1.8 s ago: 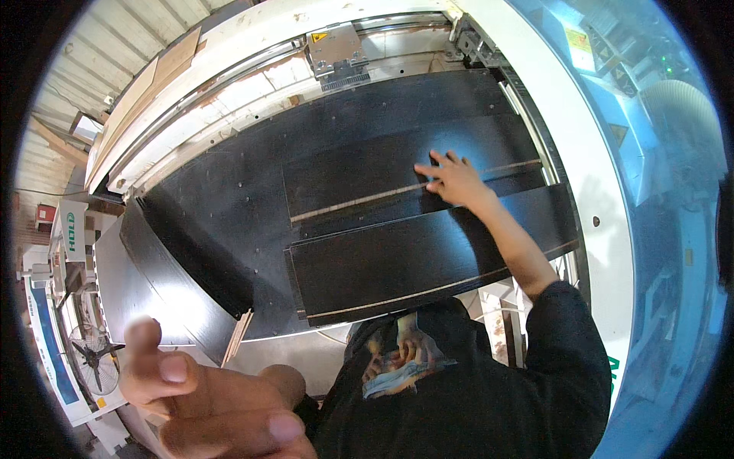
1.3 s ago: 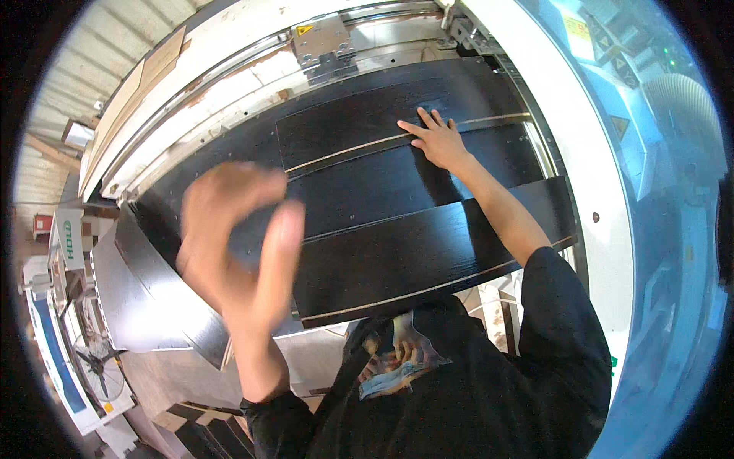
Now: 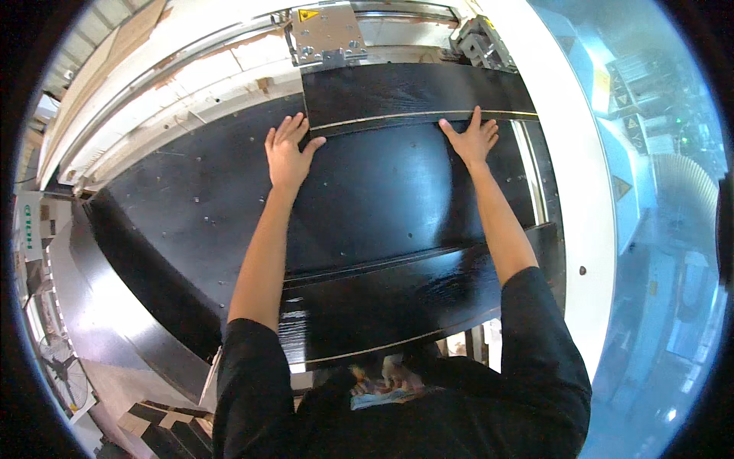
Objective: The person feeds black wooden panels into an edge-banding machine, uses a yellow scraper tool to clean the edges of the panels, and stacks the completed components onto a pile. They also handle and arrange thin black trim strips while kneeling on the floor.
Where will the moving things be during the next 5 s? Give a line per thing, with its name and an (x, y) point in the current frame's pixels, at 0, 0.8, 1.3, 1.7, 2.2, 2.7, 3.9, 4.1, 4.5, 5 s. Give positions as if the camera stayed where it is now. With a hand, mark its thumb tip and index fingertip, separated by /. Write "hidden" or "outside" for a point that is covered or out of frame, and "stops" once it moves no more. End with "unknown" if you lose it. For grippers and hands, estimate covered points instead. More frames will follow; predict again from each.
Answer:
long black wooden panel: (419, 93) (413, 90) (414, 92) (417, 92) (471, 97) stops
left hand: (321, 140)/(304, 121) (324, 137)/(307, 119) (327, 139)/(300, 115) (317, 144)/(285, 115) unknown

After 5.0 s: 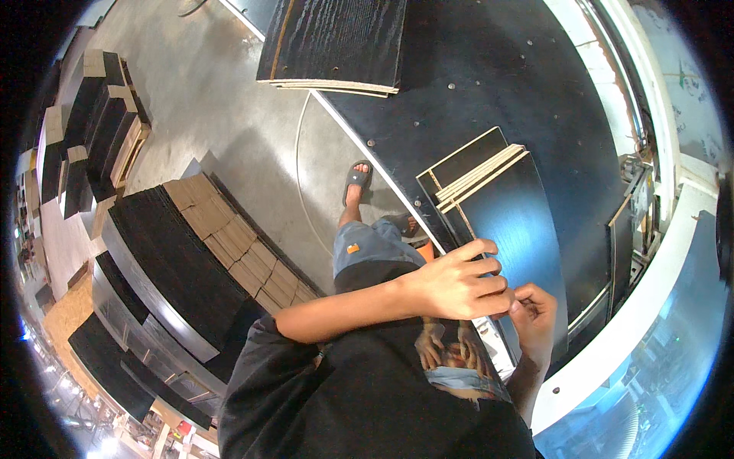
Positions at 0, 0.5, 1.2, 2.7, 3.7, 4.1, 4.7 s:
left hand: (492, 306)/(493, 295) (485, 306)/(493, 295) (517, 311)/(519, 305) (531, 356)/(521, 352) (531, 355)/(532, 350) (530, 350)/(531, 344) (525, 350)/(529, 345)
right hand: (508, 304)/(506, 304) (501, 303)/(498, 306) (524, 329)/(518, 321) (528, 367)/(541, 360) (531, 367)/(548, 364) (529, 364)/(546, 360) (525, 364)/(541, 361)

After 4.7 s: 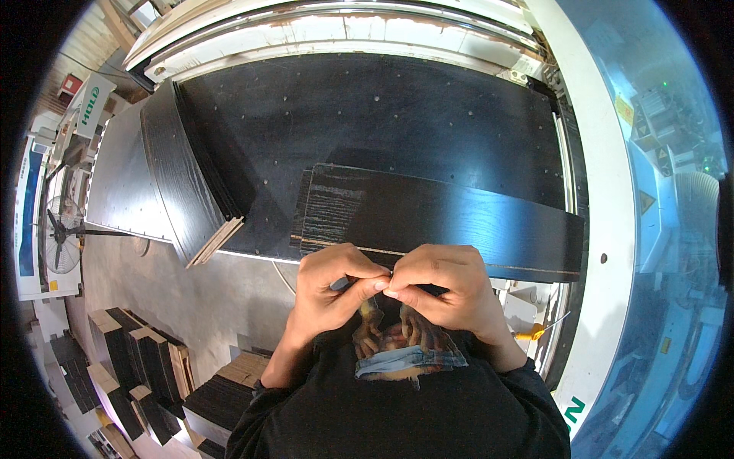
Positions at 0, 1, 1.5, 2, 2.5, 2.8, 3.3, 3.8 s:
left hand: (386, 284)/(382, 277) (386, 305)/(377, 298) (378, 324)/(369, 308) (383, 326)/(364, 318) (380, 323)/(360, 319) (379, 323)/(359, 320) (378, 322)/(359, 315) (372, 308)/(353, 305)
right hand: (390, 295)/(392, 280) (390, 312)/(384, 290) (384, 323)/(379, 312) (385, 326)/(379, 318) (385, 325)/(373, 316) (382, 324)/(373, 315) (383, 319)/(372, 309) (377, 306)/(366, 299)

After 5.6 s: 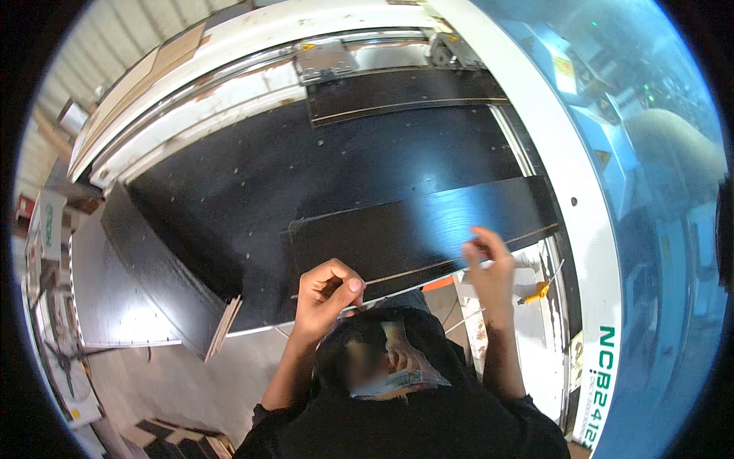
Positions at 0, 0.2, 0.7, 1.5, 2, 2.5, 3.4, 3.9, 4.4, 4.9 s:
long black wooden panel: (404, 92) (404, 92) (413, 87) (409, 89) (412, 95) (408, 123) (404, 131) (402, 135) (396, 138) (390, 142)
yellow air blow gun: (539, 291) (541, 294) (563, 275) (462, 170) (476, 173) (509, 172) (486, 204) (467, 211) (549, 283) (546, 295)
left hand: (359, 281)/(353, 292) (386, 245)/(385, 248) (336, 136)/(317, 111) (331, 132)/(317, 116) (398, 108)/(386, 91) (373, 142)/(366, 118) unknown
right hand: (468, 253)/(476, 236) (529, 293)/(550, 294) (548, 270)/(555, 264) (453, 190)/(462, 179) (465, 191)/(473, 187) (497, 186)/(505, 187) (473, 217)/(477, 218) (462, 218)/(469, 213) (541, 281)/(549, 279) (533, 228)/(543, 219)

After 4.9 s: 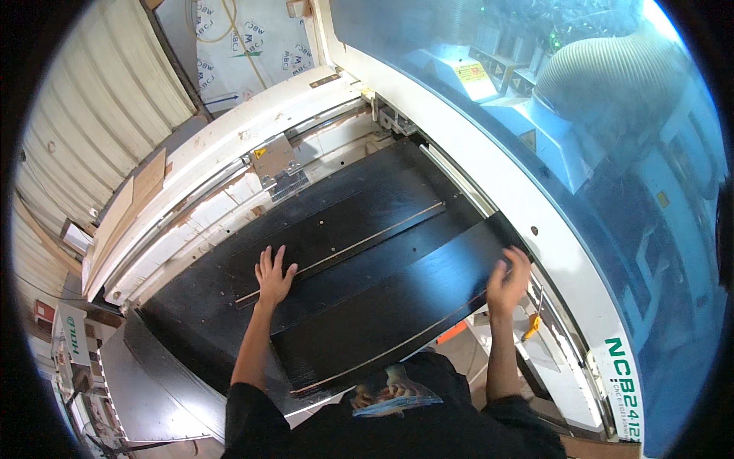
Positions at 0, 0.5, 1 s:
long black wooden panel: (338, 234) (330, 236) (294, 282)
left hand: (294, 267)/(281, 248) (259, 291)/(240, 286) (202, 344)/(195, 346)
right hand: (500, 265)/(507, 252) (424, 202)/(437, 188) (416, 214)/(426, 212)

